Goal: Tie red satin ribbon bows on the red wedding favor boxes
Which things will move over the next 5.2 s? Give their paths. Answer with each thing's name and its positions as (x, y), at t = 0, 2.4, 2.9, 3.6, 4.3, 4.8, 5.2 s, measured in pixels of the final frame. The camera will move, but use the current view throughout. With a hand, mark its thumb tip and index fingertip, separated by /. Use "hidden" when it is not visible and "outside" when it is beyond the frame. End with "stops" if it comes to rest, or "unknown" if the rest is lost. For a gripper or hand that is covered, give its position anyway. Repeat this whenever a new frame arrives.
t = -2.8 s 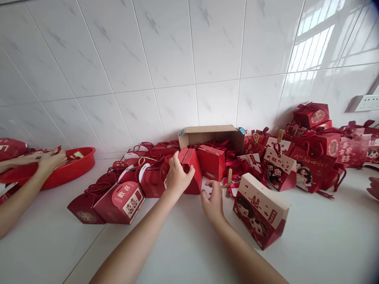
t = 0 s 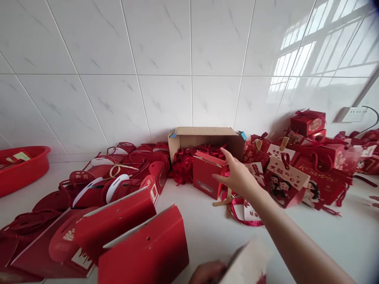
dark red handle strap: hidden hidden (225, 152) (258, 176) hidden outside outside
right hand: (217, 171)/(220, 154) (220, 159)/(220, 156) (223, 154)/(223, 151) (265, 177)/(261, 179) unknown

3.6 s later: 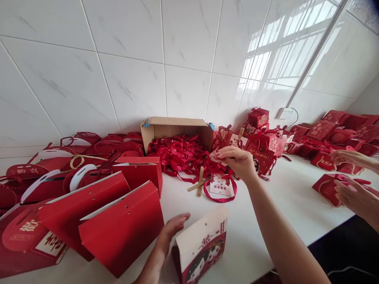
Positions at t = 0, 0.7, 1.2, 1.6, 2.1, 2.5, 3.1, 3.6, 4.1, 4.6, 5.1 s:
cartoon couple favor box with cream flap: (201, 248) (201, 248) (201, 248) (201, 248) (211, 250) (205, 211) (205, 211) (206, 187) (197, 207) (195, 205) (199, 209)
dark red handle strap: (216, 156) (213, 234) (194, 211) (193, 199) (239, 156) (237, 161) (231, 175) (229, 175) (207, 188) (209, 190) (215, 188)
left hand: (172, 278)/(185, 220) (196, 220)/(222, 213) (186, 193)/(192, 199) (185, 180)/(190, 187) (197, 236)/(218, 195) (192, 206)/(214, 202) (201, 196)/(205, 184) (198, 166)/(196, 171) (188, 174)/(186, 178) (191, 181)/(193, 180) (195, 188)/(198, 186)
right hand: (220, 156)/(218, 158) (230, 229)/(228, 243) (199, 206)/(200, 218) (201, 198)/(195, 208) (238, 156)/(244, 156) (234, 162)/(240, 162) (236, 174)/(230, 176) (228, 175)/(224, 175) (209, 181)/(204, 190) (209, 189)/(204, 191) (210, 186)/(210, 181)

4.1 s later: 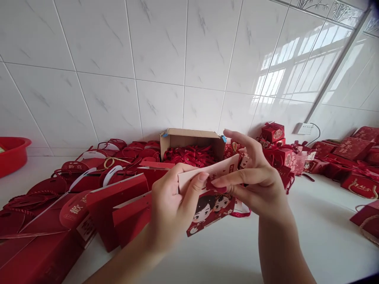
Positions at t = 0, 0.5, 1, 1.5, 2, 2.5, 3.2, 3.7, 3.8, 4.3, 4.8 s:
cartoon couple favor box with cream flap: (210, 197) (209, 194) (213, 197) (211, 180) (215, 177) (205, 210) (207, 201) (207, 194) (207, 193) (210, 191) (210, 186)
dark red handle strap: (218, 187) (220, 187) (225, 186) (221, 165) (221, 159) (149, 182) (195, 222) (192, 201) (191, 196) (197, 200) (206, 212)
left hand: (203, 174)/(201, 177) (205, 180)/(206, 180) (208, 186)/(211, 184) (220, 184)/(190, 149) (206, 176)/(189, 147) (167, 173)/(165, 181) unknown
right hand: (221, 182)/(216, 187) (220, 188)/(216, 187) (221, 185)/(221, 179) (216, 161)/(233, 165) (218, 158)/(237, 165) (206, 204)/(224, 198) (213, 219)/(223, 220) (210, 208)/(221, 214) (210, 207)/(222, 213) (209, 203)/(222, 209) (214, 198)/(224, 206)

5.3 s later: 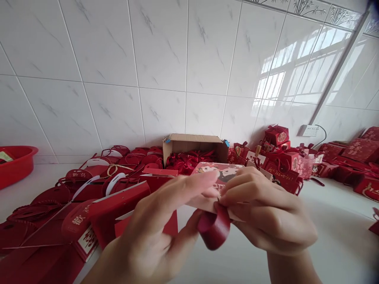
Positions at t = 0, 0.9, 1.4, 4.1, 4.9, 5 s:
plain red favor box: (148, 227) (148, 227) (148, 227) hidden (194, 224) (194, 226)
cartoon couple favor box with cream flap: (216, 185) (206, 182) (207, 184) (294, 209) stops
dark red handle strap: (214, 229) (209, 217) (205, 200) hidden (302, 190) (302, 190)
left hand: (199, 220)/(213, 176) (189, 198)/(207, 200) (190, 193)/(204, 195) unknown
right hand: (228, 203)/(235, 223) (220, 208)/(227, 225) (219, 202)/(237, 213) (265, 161)/(262, 155) (207, 209)/(204, 204) (207, 209)/(207, 211)

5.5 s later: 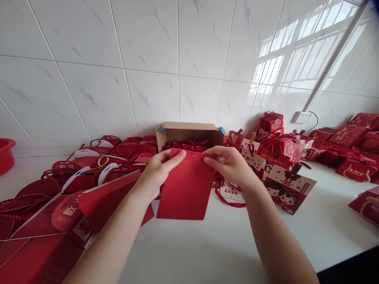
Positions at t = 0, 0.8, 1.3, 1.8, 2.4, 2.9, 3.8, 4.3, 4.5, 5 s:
plain red favor box: (185, 185) (165, 174) (159, 173) (167, 179) (167, 189) (177, 195) (182, 197) (183, 197) (183, 198) (186, 200)
white wedding couple card: (228, 162) (227, 163) (235, 131) (228, 128) (190, 156) (185, 166) (189, 172) stops
left hand: (188, 155)/(186, 161) (157, 139)/(146, 153) (149, 137)/(140, 151) (162, 142)/(155, 153) (169, 142)/(170, 147) (169, 147)/(167, 157) (181, 150)/(177, 150) (181, 152)/(176, 147) (181, 151)/(176, 147) (190, 155)/(181, 148)
right hand: (205, 159)/(199, 160) (231, 158)/(233, 159) (252, 133)/(251, 133) (240, 135)/(244, 132) (208, 157)/(206, 153) (201, 149)/(200, 157) (197, 156)/(203, 153) stops

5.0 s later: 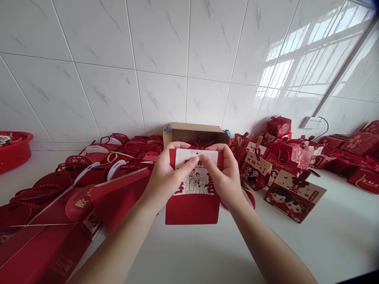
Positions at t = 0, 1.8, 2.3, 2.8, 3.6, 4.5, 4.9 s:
plain red favor box: (194, 199) hidden hidden (150, 203) (204, 236) (185, 210) (185, 198)
white wedding couple card: (197, 173) hidden hidden (151, 177) (217, 235) (193, 189) (196, 179)
gold handle strap: hidden (204, 190) (204, 185) (304, 171) (233, 200) (322, 202) (215, 222)
gold handle strap: (207, 184) (207, 184) (205, 183) (200, 212) stops
right hand: (204, 155)/(209, 153) (213, 204)/(213, 193) (216, 182)/(212, 184) (239, 160)/(242, 159) (239, 180)/(232, 185) (259, 163)/(266, 160) (217, 180)/(212, 182)

